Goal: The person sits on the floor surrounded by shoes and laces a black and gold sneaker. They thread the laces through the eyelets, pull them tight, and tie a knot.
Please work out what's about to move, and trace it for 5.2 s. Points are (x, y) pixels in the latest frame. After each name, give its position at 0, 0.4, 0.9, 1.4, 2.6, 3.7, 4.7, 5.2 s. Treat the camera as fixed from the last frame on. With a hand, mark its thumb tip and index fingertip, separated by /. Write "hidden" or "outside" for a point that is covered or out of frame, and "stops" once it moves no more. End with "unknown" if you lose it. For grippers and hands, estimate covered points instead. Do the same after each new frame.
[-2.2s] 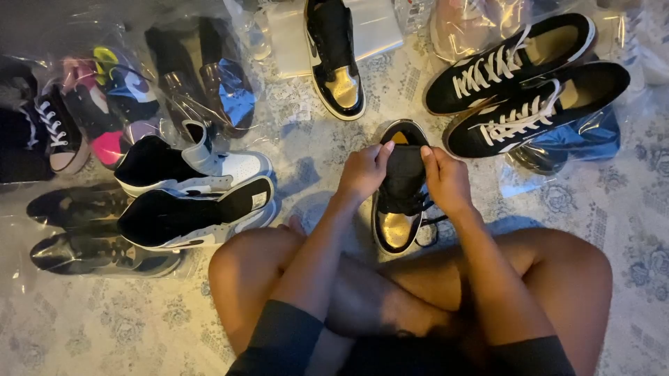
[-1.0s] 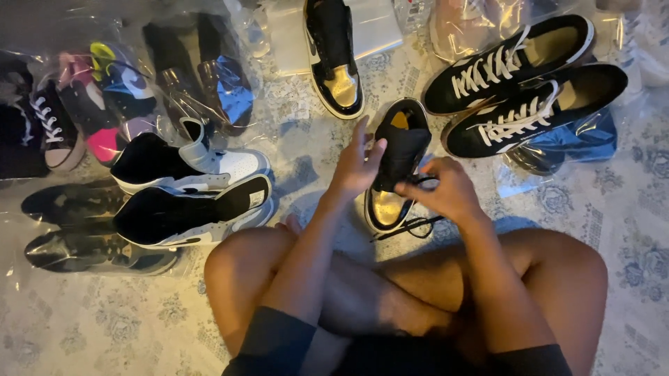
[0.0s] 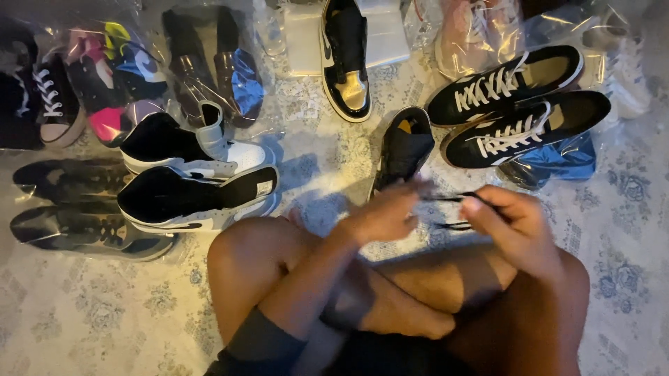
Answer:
black shoelace: (444, 198) (441, 199) (353, 161) (399, 178) (454, 183) (395, 163) (395, 180) (398, 173)
left hand: (417, 220)/(437, 186) (422, 231)/(419, 236) (398, 155)/(410, 169) (382, 138)/(396, 158) (396, 181)/(376, 181) (406, 180)/(402, 183) (399, 148)/(399, 150) (374, 128)/(381, 141)
right hand: (467, 206)/(461, 221) (462, 164)/(461, 189) (422, 195)/(411, 169) (417, 194)/(420, 199) (561, 187)/(547, 186) (398, 142)/(396, 146) (407, 186)/(408, 183) (427, 198)/(424, 202)

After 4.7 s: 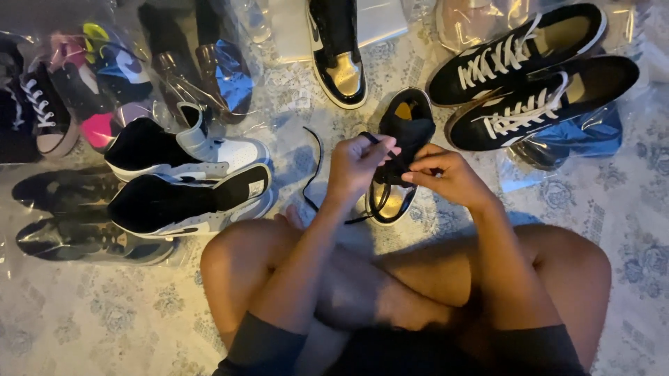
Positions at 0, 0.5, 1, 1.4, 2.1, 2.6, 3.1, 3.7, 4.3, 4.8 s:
left hand: (392, 138)/(393, 140) (360, 119)/(369, 133) (341, 112)/(346, 124) (345, 122)/(316, 107) (333, 122)/(328, 116) (321, 124)/(319, 110) (320, 119)/(315, 107) (365, 149)/(372, 143) (361, 152)/(368, 145) (360, 145)/(369, 138)
right hand: (404, 177)/(405, 173) (425, 191)/(422, 195) (430, 205)/(427, 203) (448, 221)/(442, 221) (465, 221)/(454, 218) (462, 219)/(449, 212) (450, 217)/(450, 219) (443, 174)/(438, 168) (374, 132)/(399, 137) (398, 123)/(404, 92)

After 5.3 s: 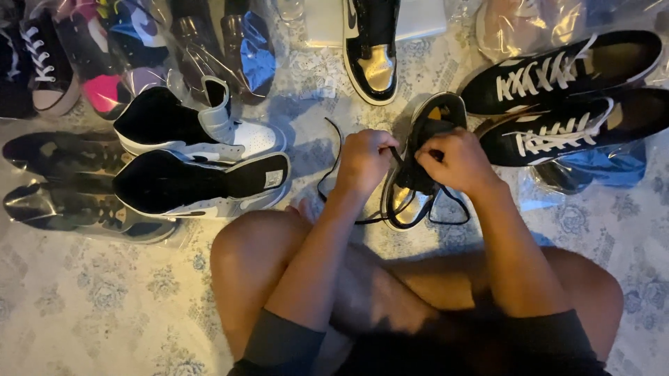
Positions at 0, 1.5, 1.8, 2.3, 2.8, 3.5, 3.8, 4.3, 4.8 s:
black and gold sneaker: (421, 162) (474, 146) (476, 155) (477, 155) (478, 154) (480, 153) (480, 150) (471, 154) (471, 167)
black shoelace: (406, 178) (451, 183) (462, 188) (462, 189) (462, 191) (459, 186) (459, 188) (445, 200) (451, 203)
left hand: (387, 148)/(397, 142) (460, 167)/(472, 152) (470, 168)/(486, 160) (465, 172)/(484, 167) (474, 174)/(485, 171) (461, 182)/(474, 168) (469, 178)/(476, 167) (491, 180)/(473, 116) (474, 178)/(468, 131)
right hand: (421, 149)/(419, 156) (500, 161)/(503, 178) (502, 166)/(492, 170) (504, 171)/(498, 172) (499, 173)/(490, 172) (496, 170)/(487, 173) (494, 170)/(484, 172) (484, 161)/(474, 176) (467, 194)/(464, 195)

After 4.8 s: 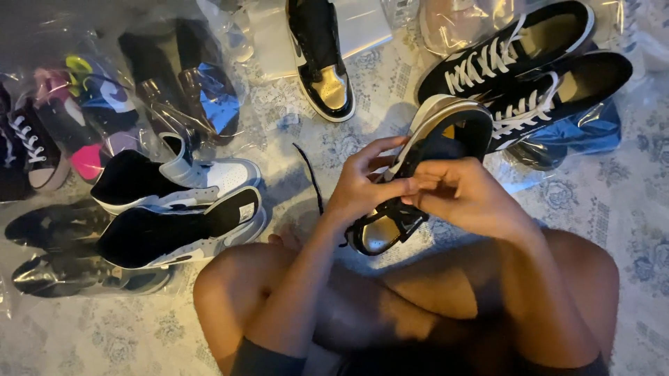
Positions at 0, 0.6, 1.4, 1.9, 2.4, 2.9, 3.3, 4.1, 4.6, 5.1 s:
black and gold sneaker: (420, 169) (422, 165) (416, 152) (411, 152) (381, 137) (380, 136) (407, 159) (398, 150) (375, 144) (373, 143)
black shoelace: (397, 211) (398, 207) (404, 208) (403, 213) (389, 202) (386, 223) (406, 200) (414, 174) (386, 200) (381, 232)
left hand: (417, 182)/(406, 137) (410, 175)/(399, 131) (396, 164)/(383, 127) (388, 162)/(383, 130) (359, 142)/(349, 118) (360, 141)/(348, 117) (388, 160)/(378, 133) (375, 154)/(366, 129) (353, 143)/(346, 126) (349, 141)/(343, 125)
right hand: (411, 200)/(407, 201) (413, 181)/(404, 172) (443, 168)/(428, 165) (451, 146)/(454, 129) (391, 218)/(403, 207) (393, 232)/(403, 232) (421, 167)/(418, 152) (472, 144)/(480, 147) (409, 247)/(386, 220) (391, 241)/(399, 238)

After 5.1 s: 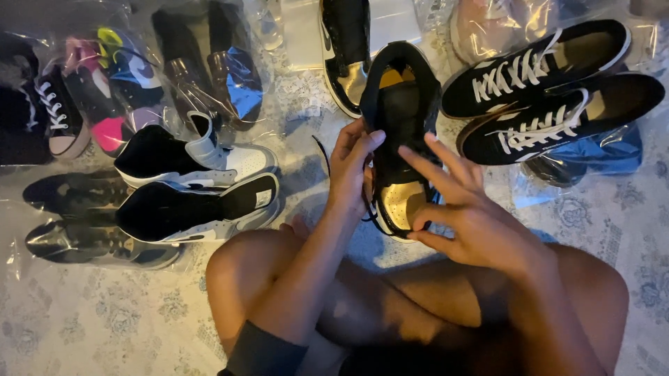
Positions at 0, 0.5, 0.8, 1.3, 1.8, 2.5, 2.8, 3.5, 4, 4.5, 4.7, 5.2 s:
black and gold sneaker: (400, 142) (409, 147) (415, 150) (434, 163) (421, 152) (437, 159) (455, 151) (456, 137) (419, 137) (386, 123) (391, 123) (420, 148)
black shoelace: (402, 230) (431, 187) (432, 183) (419, 197) (435, 178) (407, 209) (402, 211) (422, 225) (399, 209) (390, 192) (385, 196) (386, 212)
left hand: (378, 137)/(372, 121) (383, 142)/(379, 124) (392, 148)/(386, 129) (424, 167)/(406, 132) (400, 154)/(390, 128) (392, 156)/(402, 119) (412, 166)/(421, 139) (439, 180)/(427, 148) (399, 157)/(400, 169) (321, 96)/(335, 120) (353, 109)/(357, 129) (420, 163)/(421, 142)
right hand: (411, 240)/(421, 238) (474, 252)/(486, 250) (457, 192)/(460, 186) (441, 177)/(439, 179) (489, 163)/(494, 168) (467, 160)/(494, 101) (444, 193)/(504, 108) (422, 180)/(536, 120) (404, 191)/(466, 116) (438, 168)/(450, 124) (423, 180)/(451, 119) (407, 187)/(464, 114)

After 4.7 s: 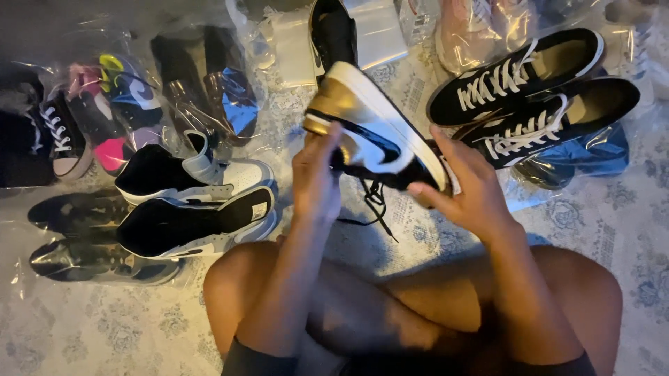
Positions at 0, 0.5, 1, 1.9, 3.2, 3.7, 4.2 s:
black and gold sneaker: (374, 134) (404, 156) (422, 167) (406, 166) (379, 156) (362, 149) (388, 156)
black shoelace: (372, 204) (374, 219) (373, 225) (384, 210) (420, 176) (422, 174) (393, 193)
left hand: (337, 123)/(342, 141) (401, 170)/(402, 151) (401, 177)/(383, 107) (404, 166)/(377, 120) (365, 147)/(349, 115) (347, 138)/(329, 112) (374, 150)/(355, 115)
right hand: (409, 187)/(431, 128) (396, 194)/(445, 123) (458, 165)/(452, 131) (404, 181)/(404, 180) (470, 174)/(467, 177) (472, 183)/(471, 183) (410, 195)/(416, 175)

